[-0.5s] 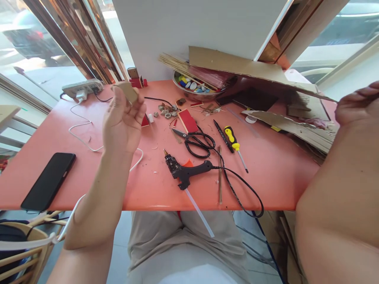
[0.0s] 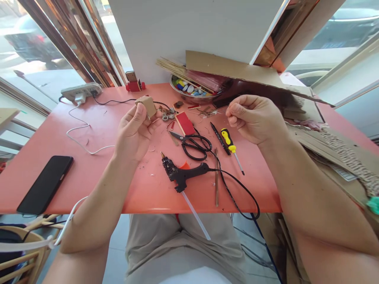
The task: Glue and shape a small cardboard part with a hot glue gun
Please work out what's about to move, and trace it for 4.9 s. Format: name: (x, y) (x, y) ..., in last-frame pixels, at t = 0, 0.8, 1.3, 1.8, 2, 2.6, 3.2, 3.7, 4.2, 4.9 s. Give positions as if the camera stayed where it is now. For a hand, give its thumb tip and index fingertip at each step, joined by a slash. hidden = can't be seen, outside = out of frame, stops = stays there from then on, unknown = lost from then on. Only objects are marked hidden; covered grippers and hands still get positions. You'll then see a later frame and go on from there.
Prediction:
small brown cardboard box: (147, 106) (151, 107) (164, 117) (174, 123) (179, 127) (181, 129) (192, 140) (192, 144) stops
left hand: (146, 97)/(149, 104) (148, 101)/(151, 108) (167, 117)/(170, 114) (179, 130)/(180, 121) (188, 139)/(181, 123) (187, 137)/(184, 125) (202, 142)/(202, 148) (201, 147)/(203, 146) (202, 154)/(201, 146) (201, 149)/(198, 149)
right hand: (215, 108)/(230, 110) (217, 107)/(224, 115) (242, 91)/(248, 104) (226, 109)/(227, 116) (229, 105)/(229, 123) (202, 131)/(202, 140) (196, 147)/(197, 161) (196, 152)/(204, 168) (197, 153)/(207, 171) (197, 154)/(205, 171)

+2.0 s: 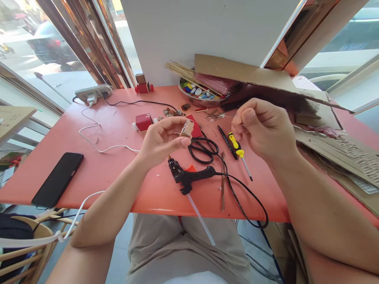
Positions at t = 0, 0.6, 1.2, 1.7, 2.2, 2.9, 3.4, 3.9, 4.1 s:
small brown cardboard box: (187, 129) (189, 131) (201, 143) (201, 146) (202, 149) (200, 148) (201, 146) (199, 147) (198, 148)
left hand: (196, 141)/(189, 126) (196, 140)/(192, 127) (212, 145)/(209, 151) (211, 151)/(210, 150) (211, 157)/(209, 150) (211, 153)/(206, 152) (212, 140)/(188, 158) (208, 142)/(192, 157) (207, 148)/(200, 152)
right hand: (240, 109)/(239, 127) (210, 134)/(210, 144) (204, 150)/(204, 164) (203, 154)/(211, 171) (205, 156)/(214, 175) (204, 157)/(213, 174) (201, 151)/(211, 166) (200, 154)/(205, 163) (200, 154)/(208, 167)

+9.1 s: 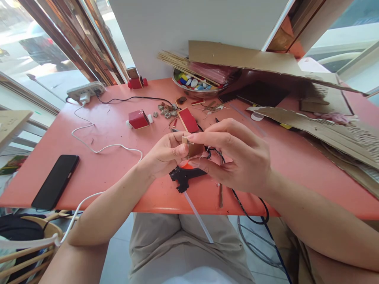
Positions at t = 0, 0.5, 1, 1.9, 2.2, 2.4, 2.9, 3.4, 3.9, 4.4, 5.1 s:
small brown cardboard box: (193, 147) (194, 146) (193, 145) (196, 148) (195, 150) (200, 149) (188, 135) (180, 133) (176, 131) (173, 127) (171, 126)
left hand: (194, 144)/(191, 154) (197, 148)/(191, 154) (198, 146)/(199, 151) (197, 146)/(193, 156) (202, 147)/(199, 156) (205, 148)/(197, 158) (186, 140)/(192, 131) (177, 135)/(187, 129) (170, 132)/(182, 128) (163, 126)/(179, 122) (167, 123)/(174, 118)
right hand: (191, 151)/(178, 146) (192, 152)/(183, 152) (191, 153)/(184, 151) (194, 144)/(197, 158) (195, 143)/(195, 152) (208, 123)/(214, 133) (231, 103)/(241, 97) (214, 120)/(211, 123) (212, 116)/(222, 124) (214, 123)/(222, 107) (216, 112)/(226, 108)

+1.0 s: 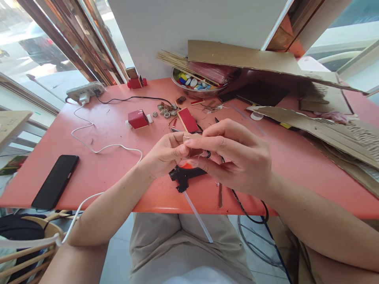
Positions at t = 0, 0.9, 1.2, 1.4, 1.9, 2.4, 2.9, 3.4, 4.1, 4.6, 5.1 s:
small brown cardboard box: (192, 144) (195, 148) (194, 149) (199, 149) (188, 135) (180, 132) (175, 130) (172, 127) (171, 126) (174, 138) (177, 143)
left hand: (197, 146)/(199, 151) (197, 146)/(193, 156) (201, 146)/(198, 155) (204, 148)/(197, 157) (185, 140)/(191, 131) (176, 134)/(187, 129) (169, 132)/(182, 128) (162, 125)/(179, 122) (166, 123)/(173, 118) (164, 134)/(181, 138) (166, 140)/(186, 146)
right hand: (190, 153)/(183, 151) (193, 144)/(196, 157) (194, 142)/(195, 152) (207, 122)/(213, 132) (231, 102)/(240, 96) (213, 120)/(211, 123) (211, 116)/(221, 123) (213, 122)/(221, 107) (215, 111)/(225, 107) (183, 144)/(190, 137) (226, 108)/(231, 98)

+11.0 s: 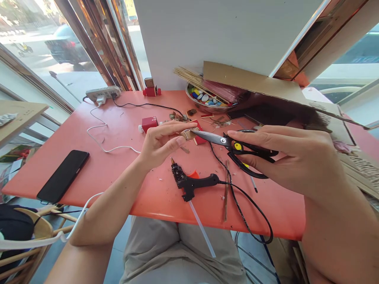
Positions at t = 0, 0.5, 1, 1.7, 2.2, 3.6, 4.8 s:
small brown cardboard box: (189, 134) (189, 140) (188, 140) (180, 130) (184, 134) (204, 157) (209, 158)
black-handled scissors: (235, 145) (236, 147) (237, 146) (236, 139) (211, 147) (220, 141) (220, 141)
left hand: (188, 138)/(197, 125) (185, 135)/(196, 130) (183, 134)/(198, 135) (172, 125)/(181, 124) (178, 129)/(186, 127) (208, 160)/(200, 154) (210, 162)/(211, 155)
right hand: (237, 148)/(218, 138) (237, 150)/(220, 141) (241, 144)/(221, 140) (242, 140)/(228, 133) (216, 146)/(215, 140) (211, 162)/(219, 181) (212, 162)/(227, 184)

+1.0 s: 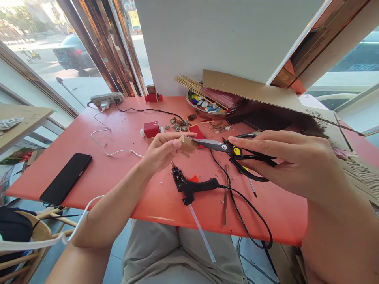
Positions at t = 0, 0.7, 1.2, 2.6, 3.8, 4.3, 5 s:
small brown cardboard box: (188, 144) (180, 135) (185, 139) (204, 161) (208, 162) (207, 161) (206, 154)
black-handled scissors: (235, 151) (235, 144) (211, 152) (219, 146) stops
left hand: (184, 139)/(197, 140) (173, 131)/(182, 129) (179, 134)/(186, 132) (207, 164)/(200, 159) (209, 166)/(210, 160) (207, 162)/(205, 156) (215, 166)/(211, 153)
right hand: (239, 149)/(220, 145) (240, 145)/(227, 138) (216, 150)/(214, 145) (211, 166)/(218, 184) (211, 166)/(225, 187) (212, 163)/(225, 185) (215, 155)/(229, 180)

